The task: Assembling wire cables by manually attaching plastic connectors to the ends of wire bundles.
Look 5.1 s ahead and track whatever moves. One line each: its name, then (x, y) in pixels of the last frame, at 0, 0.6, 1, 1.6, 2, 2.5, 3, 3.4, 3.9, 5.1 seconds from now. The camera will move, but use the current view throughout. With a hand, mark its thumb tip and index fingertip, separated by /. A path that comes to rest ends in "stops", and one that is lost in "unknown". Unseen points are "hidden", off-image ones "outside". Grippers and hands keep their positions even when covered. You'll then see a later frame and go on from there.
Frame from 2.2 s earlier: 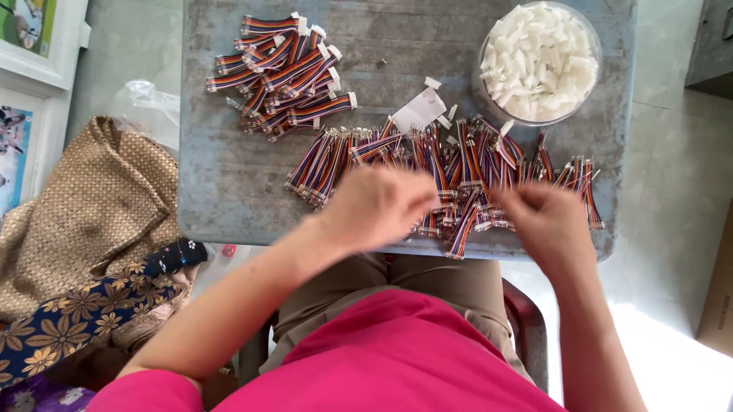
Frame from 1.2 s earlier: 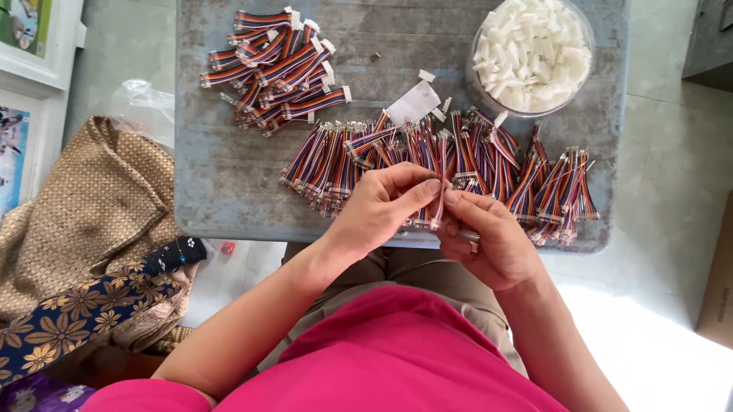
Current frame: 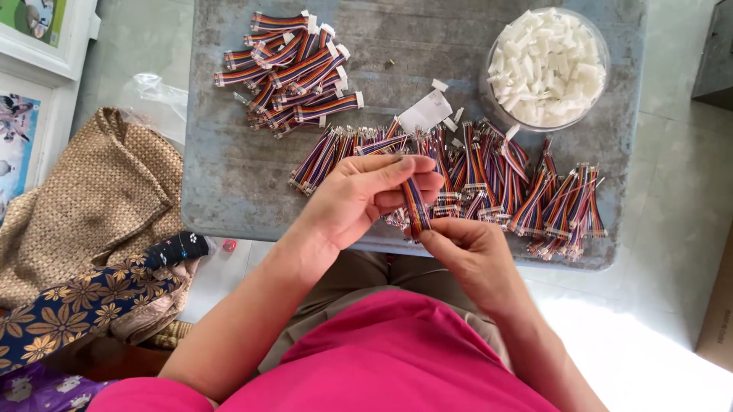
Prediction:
multicolored ribbon wire bundle: (413, 201) (415, 249) (414, 246) (409, 251) (416, 204) (406, 217) (407, 220) (397, 226) stops
left hand: (415, 165)/(431, 161) (443, 233)/(450, 240) (442, 227)/(451, 230) (438, 230)/(443, 241) (427, 209)/(436, 210) (423, 226)/(437, 229) (429, 224)/(436, 236) (425, 233)/(425, 238) (421, 229)/(419, 235) (420, 230)/(430, 228)
right hand: (419, 232)/(408, 230) (439, 199)/(424, 202) (440, 207)/(436, 206) (432, 203)/(425, 205) (458, 194)/(440, 176) (442, 207)/(427, 197) (439, 227)/(433, 205) stops

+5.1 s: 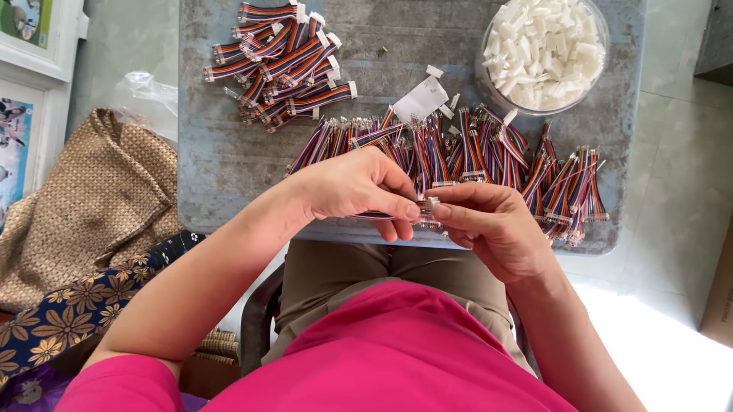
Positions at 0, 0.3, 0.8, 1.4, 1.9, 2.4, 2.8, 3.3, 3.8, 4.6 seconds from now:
multicolored ribbon wire bundle: (387, 214) (386, 216) (387, 216) (396, 200) (392, 199) (395, 212) (397, 206) (396, 205) (395, 203) (325, 66)
white plastic connector: (433, 206) (431, 209) (431, 207) (425, 204) (418, 207) (424, 208) (428, 208) (422, 207) (419, 207) (347, 53)
left hand: (416, 219)/(426, 216) (414, 221)/(424, 222) (415, 221)/(425, 218) (411, 220)/(417, 219) (409, 221)/(418, 220) (406, 203)/(415, 208) (405, 219)/(413, 222) (406, 214)/(403, 228) (405, 207)/(399, 219) (347, 67)/(345, 33)
right hand: (437, 211)/(431, 190) (434, 218)/(430, 199) (434, 217)/(433, 197) (423, 211)/(424, 197) (417, 215)/(420, 203) (428, 210)/(424, 198) (430, 210)/(426, 196) (419, 209)/(421, 198) (414, 210)/(418, 199) (466, 228)/(469, 232)

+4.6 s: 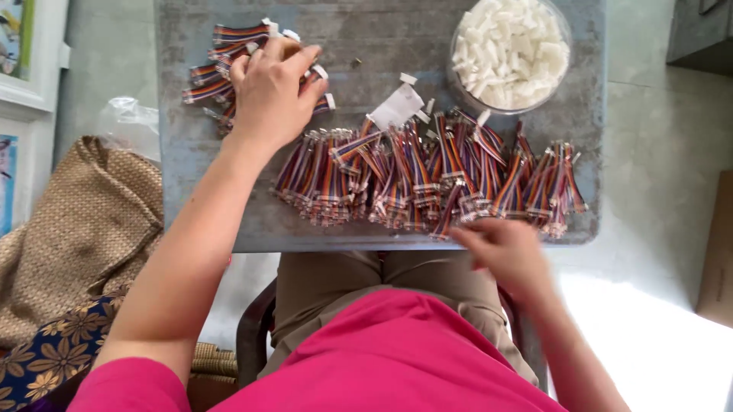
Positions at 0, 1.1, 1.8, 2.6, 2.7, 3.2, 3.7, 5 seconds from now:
multicolored ribbon wire bundle: (300, 85) (303, 107) stops
multicolored ribbon wire bundle: (448, 211) (413, 188) (384, 221) (379, 225) (380, 223) (380, 235) (380, 237) (374, 231)
white plastic connector: (321, 71) (329, 85) stops
left hand: (323, 84)/(318, 52) (424, 198)/(434, 201) (416, 204)/(419, 215) (405, 238)/(413, 241) (406, 235)/(414, 238) (402, 242)/(409, 249) (399, 250)/(402, 261) (393, 242)/(401, 245)
right hand: (450, 232)/(455, 236) (419, 235)/(407, 237) (423, 178)/(412, 182) (417, 223)/(411, 183) (419, 220)/(417, 183) (409, 235)/(403, 206) (415, 240)/(406, 228) (415, 237)/(411, 221)

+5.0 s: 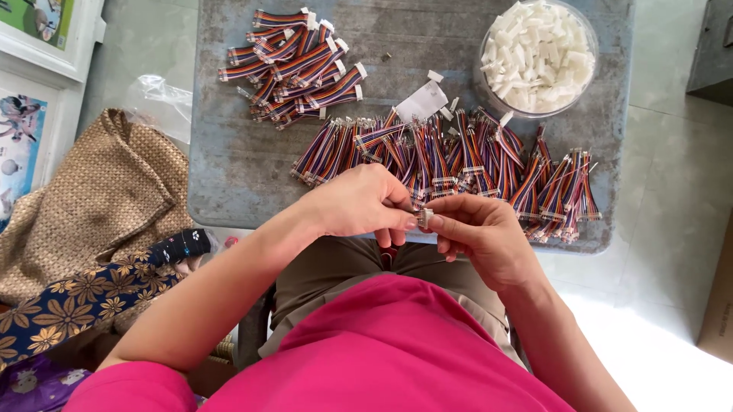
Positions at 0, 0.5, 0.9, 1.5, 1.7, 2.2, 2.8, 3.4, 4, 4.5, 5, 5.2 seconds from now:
multicolored ribbon wire bundle: (395, 208) (396, 209) (395, 203) (338, 79) (322, 53) (324, 62) stops
multicolored ribbon wire bundle: hidden hidden hidden hidden (454, 174) (451, 158) (435, 172) (423, 206) (414, 213) stops
white plastic connector: (427, 217) (423, 220) (422, 210) (372, 78) (345, 44) (352, 47) stops
white plastic connector: hidden hidden hidden hidden hidden hidden hidden hidden hidden (446, 201) (443, 216) (448, 214)
left hand: (411, 224)/(418, 227) (416, 228)/(418, 234) (405, 211)/(409, 223) (363, 80)/(367, 89) (347, 58)/(341, 26) (458, 182)/(471, 178) (442, 170)/(457, 172) (436, 176)/(448, 181) (442, 199)/(445, 203) (439, 225)/(444, 233) (438, 226)/(442, 235) (432, 229)/(436, 241)
right hand: (432, 223)/(429, 209) (421, 228)/(422, 218) (422, 219)/(425, 208) (446, 174)/(454, 170) (437, 187)/(455, 176) (461, 198)/(444, 213) (433, 216)/(425, 222) (463, 209)/(452, 219) (449, 185)/(443, 184) (449, 210)/(444, 182) (447, 223)/(438, 204) (457, 220)/(447, 202)

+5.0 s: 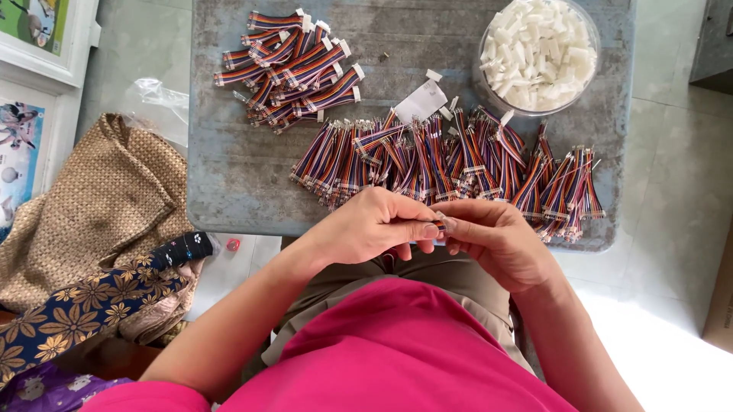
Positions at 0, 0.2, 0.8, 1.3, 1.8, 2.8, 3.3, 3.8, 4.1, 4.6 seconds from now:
multicolored ribbon wire bundle: (409, 221) (409, 219) (410, 211) (408, 207) (411, 205) (419, 210) (410, 210) (408, 212) (403, 210) (398, 205)
white plastic connector: (441, 219) (447, 217) (443, 219) (442, 218) (436, 218) (444, 215) (435, 214) (429, 220) (424, 218) (417, 213)
left hand: (436, 231)/(440, 240) (430, 234)/(434, 246) (427, 228)/(432, 230) (424, 225)/(433, 226) (424, 221)/(433, 222) (419, 217)/(423, 232) (418, 222)/(431, 227) (412, 216)/(406, 229) (414, 215)/(408, 231) (405, 210)/(401, 220)
right hand: (446, 226)/(436, 207) (456, 223)/(445, 205) (452, 226)/(445, 208) (448, 222)/(446, 208) (435, 219)/(436, 209) (444, 220)/(442, 205) (433, 218)/(433, 207) (426, 222)/(427, 212) (418, 219)/(421, 210) (410, 214)/(414, 205)

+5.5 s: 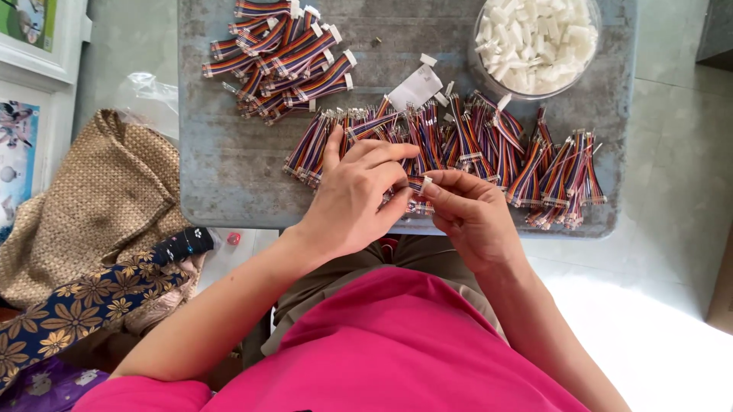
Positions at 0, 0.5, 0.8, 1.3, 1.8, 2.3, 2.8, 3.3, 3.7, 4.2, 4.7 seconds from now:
multicolored ribbon wire bundle: (403, 187) (336, 82) (324, 53) (308, 55) stops
multicolored ribbon wire bundle: hidden hidden hidden (441, 183) (416, 162) (419, 218) (404, 214) (408, 188) (400, 178) (398, 206) (399, 211)
white plastic connector: (425, 187) (366, 80) (339, 38) stops
white plastic connector: hidden hidden hidden hidden hidden hidden hidden hidden (436, 180) (433, 208) (428, 207)
left hand: (407, 190)/(401, 192) (348, 89)/(348, 90) (341, 66)/(338, 46) (447, 195)/(460, 194) (431, 168)/(447, 161) (444, 207)/(448, 220) (434, 186)/(442, 197) (426, 180)/(432, 188) (420, 179)/(429, 188) (423, 219)/(430, 228) (427, 225)/(430, 233)
right hand: (424, 188)/(422, 178) (478, 167)/(486, 160) (478, 177)/(492, 184) (450, 209)/(441, 223) (427, 205)/(428, 219) (434, 161)/(428, 197) (433, 160)/(425, 166) (454, 155)/(427, 156) (445, 187)/(439, 154) (432, 205)/(431, 158) (434, 216)/(425, 196)

